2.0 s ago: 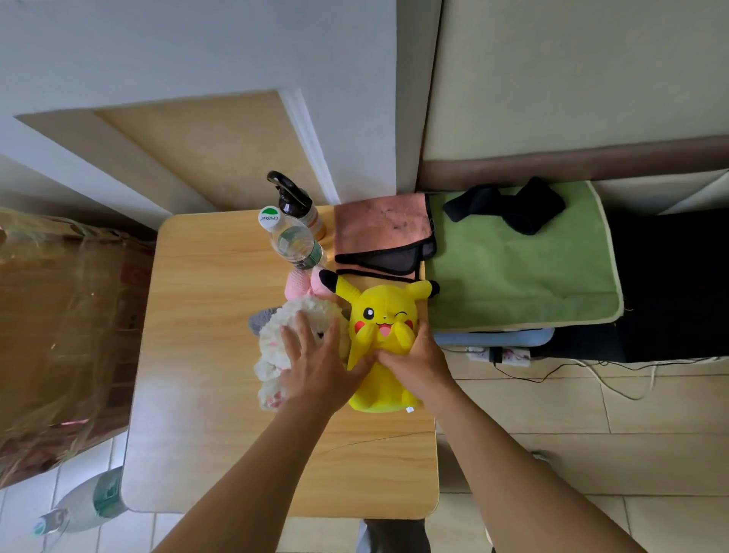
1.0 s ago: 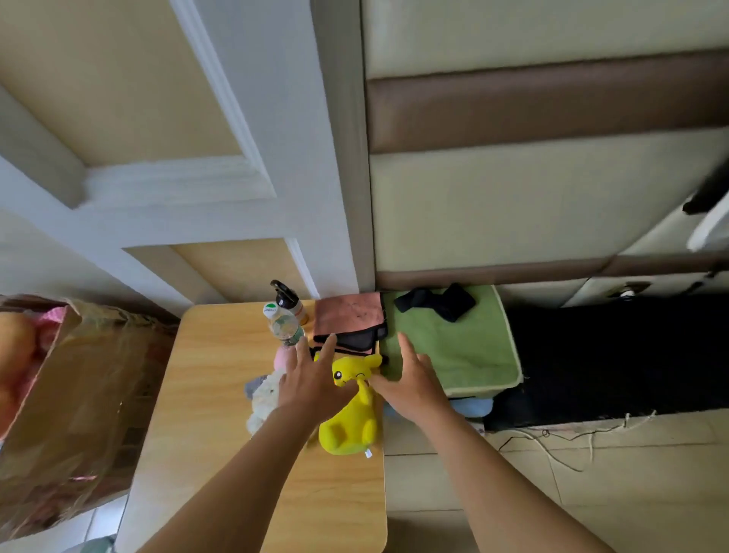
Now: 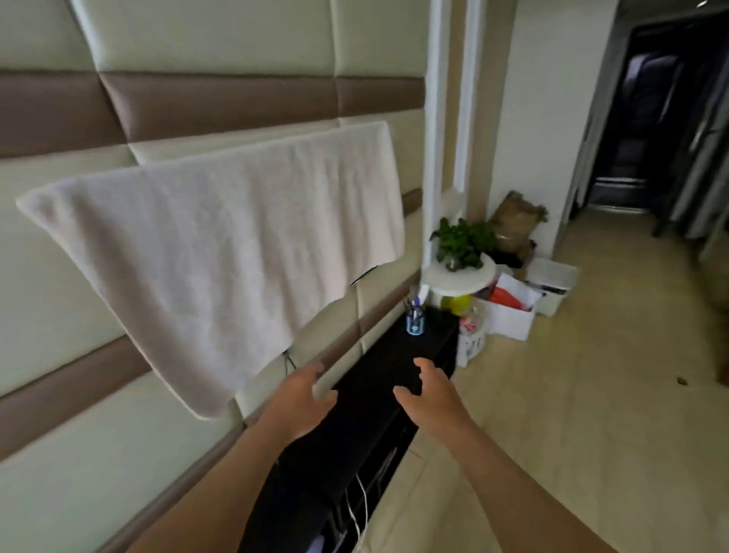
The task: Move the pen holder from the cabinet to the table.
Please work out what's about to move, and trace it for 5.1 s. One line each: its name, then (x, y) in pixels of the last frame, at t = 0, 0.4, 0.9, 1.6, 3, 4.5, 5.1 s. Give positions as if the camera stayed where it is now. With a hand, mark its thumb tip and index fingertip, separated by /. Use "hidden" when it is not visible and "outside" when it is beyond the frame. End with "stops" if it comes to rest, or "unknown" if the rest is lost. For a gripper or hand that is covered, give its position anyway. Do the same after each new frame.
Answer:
pen holder full of pens: (416, 320) (416, 320) (416, 320) (416, 320) (422, 302) (333, 291) (167, 503)
left hand: (333, 394)/(325, 374) (405, 359)/(393, 345) (444, 283)/(441, 277) (433, 289)/(420, 285) (431, 308)/(414, 302) (362, 301)/(320, 295) (222, 512)/(127, 518)
right hand: (396, 383)/(414, 355) (476, 357)/(492, 338) (483, 285)/(494, 274) (454, 279)/(458, 276) (425, 309)/(420, 300) (356, 309)/(325, 288) (215, 531)/(170, 488)

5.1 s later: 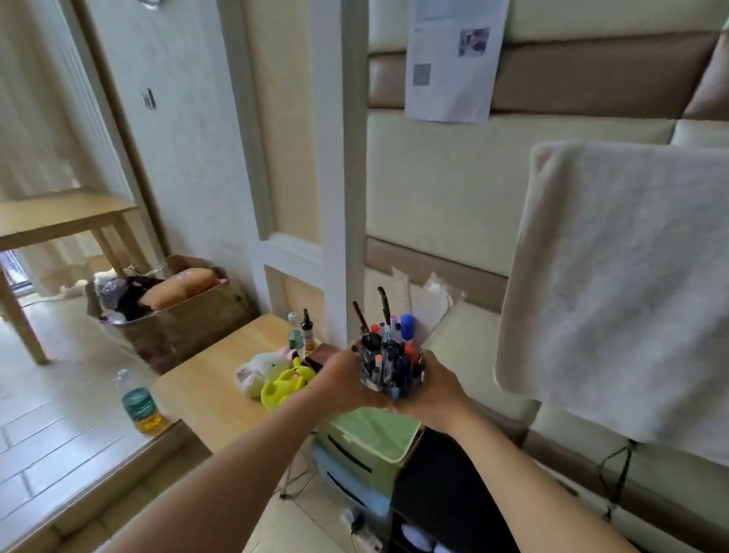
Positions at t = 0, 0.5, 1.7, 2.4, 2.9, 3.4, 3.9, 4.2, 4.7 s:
pen holder full of pens: (390, 365) (289, 348) (256, 295) (280, 329) (283, 334) (276, 307) (276, 307) (276, 307) hidden
left hand: (394, 407)/(381, 349) (292, 377)/(288, 336) (248, 306)/(257, 290) (271, 328)/(284, 323) (272, 338)/(285, 328) (257, 310)/(266, 295) (299, 289)/(310, 272) (360, 322)/(380, 300) (448, 409)/(491, 384)
right hand: (380, 406)/(401, 364) (279, 378)/(298, 344) (242, 303)/(264, 295) (272, 336)/(288, 336) (272, 337)/(281, 341) (260, 306)/(265, 308) (315, 297)/(331, 302) (374, 329)/(396, 336) (475, 444)/(520, 461)

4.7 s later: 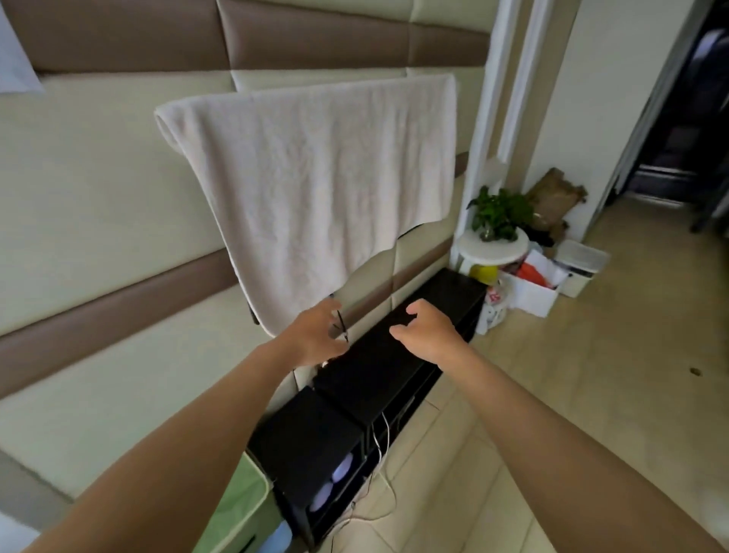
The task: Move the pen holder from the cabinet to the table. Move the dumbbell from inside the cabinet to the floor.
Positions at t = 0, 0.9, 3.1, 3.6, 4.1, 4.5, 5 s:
purple dumbbell: (321, 496) (321, 496) hidden hidden (317, 502) (324, 511) outside
purple dumbbell: (342, 468) (342, 468) hidden hidden (342, 471) (350, 472) (368, 498)
left hand: (346, 343)/(338, 304) (327, 328)/(312, 303) unknown
right hand: (395, 324)/(405, 308) (360, 307)/(366, 289) unknown

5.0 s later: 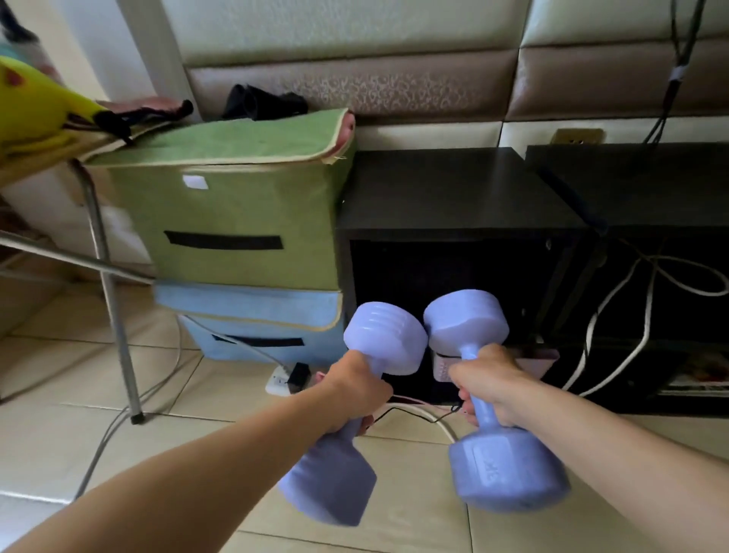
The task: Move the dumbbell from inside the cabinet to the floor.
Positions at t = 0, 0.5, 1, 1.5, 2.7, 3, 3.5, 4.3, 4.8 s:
purple dumbbell: (354, 410) (161, 539) (82, 498) (73, 491) (59, 474) (63, 471) (84, 468) (84, 468) hidden
purple dumbbell: (484, 399) (361, 489) (197, 466) (171, 450) (149, 451) (150, 450) (157, 435) (157, 435) hidden
left hand: (371, 391)/(373, 394) (221, 499)/(224, 496) (141, 479)/(140, 477) (127, 482)/(126, 479) (106, 479)/(113, 478) (106, 479)/(112, 481) (129, 454)/(110, 468) (323, 372)/(303, 364) (434, 388)/(420, 369)
right hand: (463, 381)/(463, 380) (367, 478)/(365, 468) (224, 460)/(223, 456) (194, 442)/(198, 438) (167, 454)/(171, 442) (168, 452)/(174, 440) (161, 434)/(204, 414) (399, 380)/(414, 337) (525, 410)/(537, 416)

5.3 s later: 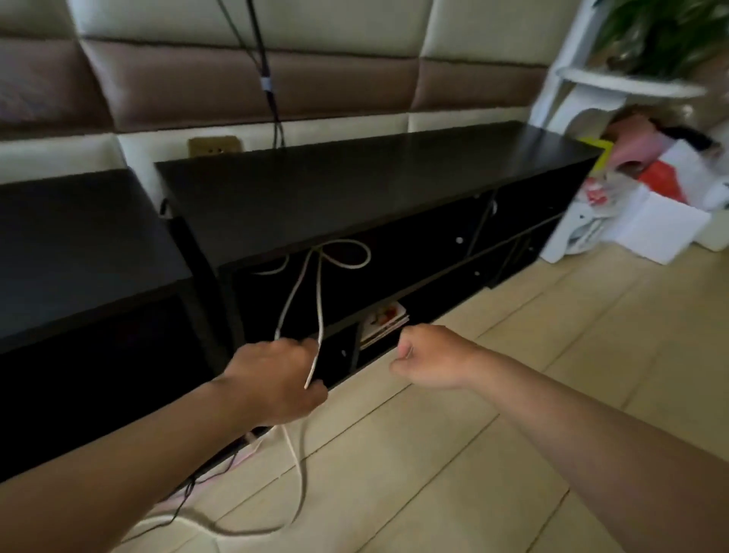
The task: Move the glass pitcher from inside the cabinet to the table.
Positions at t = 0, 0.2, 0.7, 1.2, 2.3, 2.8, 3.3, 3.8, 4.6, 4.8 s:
glass pitcher with wooden lid: hidden hidden (484, 211) (484, 211) (484, 211) (479, 208) (499, 216) (509, 223) (529, 227) (545, 233)
left hand: (327, 376)/(313, 358) (429, 310)/(411, 295) (600, 197)/(578, 186) (570, 200)/(552, 192) (516, 216)/(499, 205) (502, 226)/(488, 217) (507, 218)/(472, 204) (513, 203)/(493, 211) (521, 209)/(512, 221) (532, 212)/(522, 228)
right hand: (395, 364)/(411, 369) (496, 306)/(504, 304) (657, 224)/(650, 228) (612, 193)/(614, 200) (515, 199)/(516, 204) (494, 206)/(493, 211) (526, 218)/(511, 207) (533, 229)/(517, 213) (550, 232)/(531, 224) (569, 229)/(546, 225)

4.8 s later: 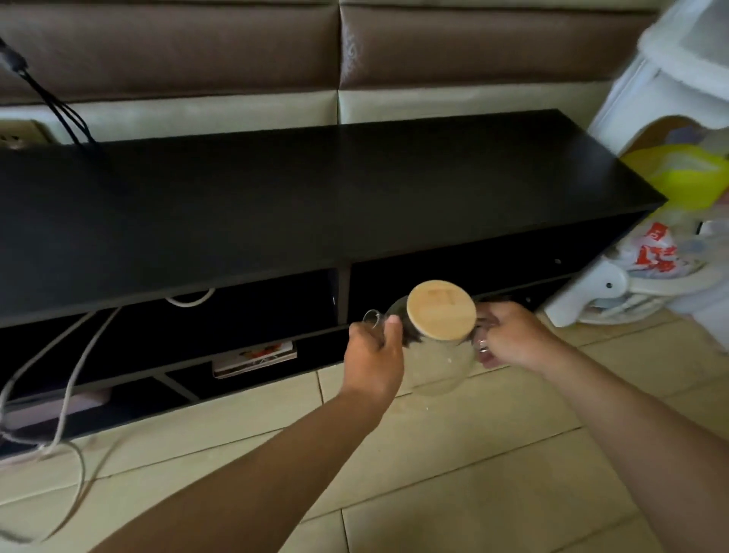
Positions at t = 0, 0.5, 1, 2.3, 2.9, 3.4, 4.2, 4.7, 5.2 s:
glass pitcher with wooden lid: (434, 336) (313, 70) hidden hidden hidden hidden hidden hidden hidden
left hand: (391, 314)/(383, 326) outside unknown
right hand: (484, 339)/(453, 319) (426, 72)/(399, 46) unknown

